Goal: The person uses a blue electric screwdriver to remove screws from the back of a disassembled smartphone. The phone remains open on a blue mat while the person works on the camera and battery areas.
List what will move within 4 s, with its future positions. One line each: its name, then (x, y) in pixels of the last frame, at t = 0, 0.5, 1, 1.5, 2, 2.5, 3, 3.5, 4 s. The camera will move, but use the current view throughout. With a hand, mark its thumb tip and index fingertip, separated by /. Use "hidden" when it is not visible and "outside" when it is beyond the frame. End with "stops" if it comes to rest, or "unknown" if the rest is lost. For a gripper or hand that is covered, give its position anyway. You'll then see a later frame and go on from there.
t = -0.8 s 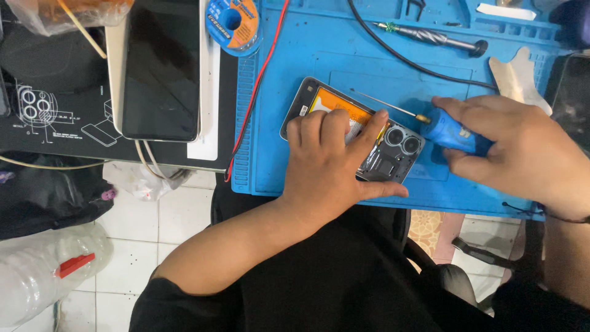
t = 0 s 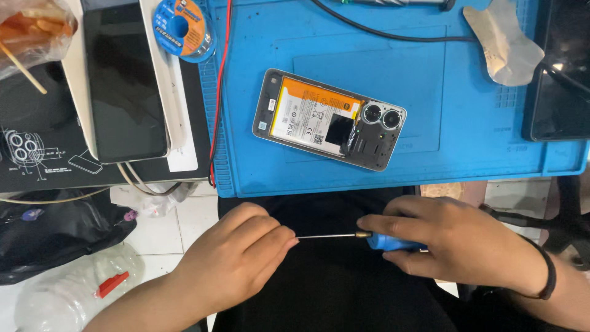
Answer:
blue electric screwdriver: (387, 240) (464, 221) (493, 155) (496, 146) (490, 141) (486, 136) (480, 132) (476, 131) (469, 212)
left hand: (293, 251)/(290, 238) (124, 226)/(125, 240) (141, 178)/(133, 189) (179, 198)/(178, 200) (369, 232)/(365, 181) (400, 199)/(402, 132) (398, 197)/(400, 135) (397, 197)/(400, 135) (360, 224)/(357, 189)
right hand: (388, 261)/(359, 226) (455, 247)/(438, 199) (475, 174)/(468, 131) (487, 172)/(488, 119) (496, 169)/(486, 114) (489, 164)/(483, 107) (479, 158)/(476, 98) (472, 163)/(464, 104) (479, 245)/(446, 179)

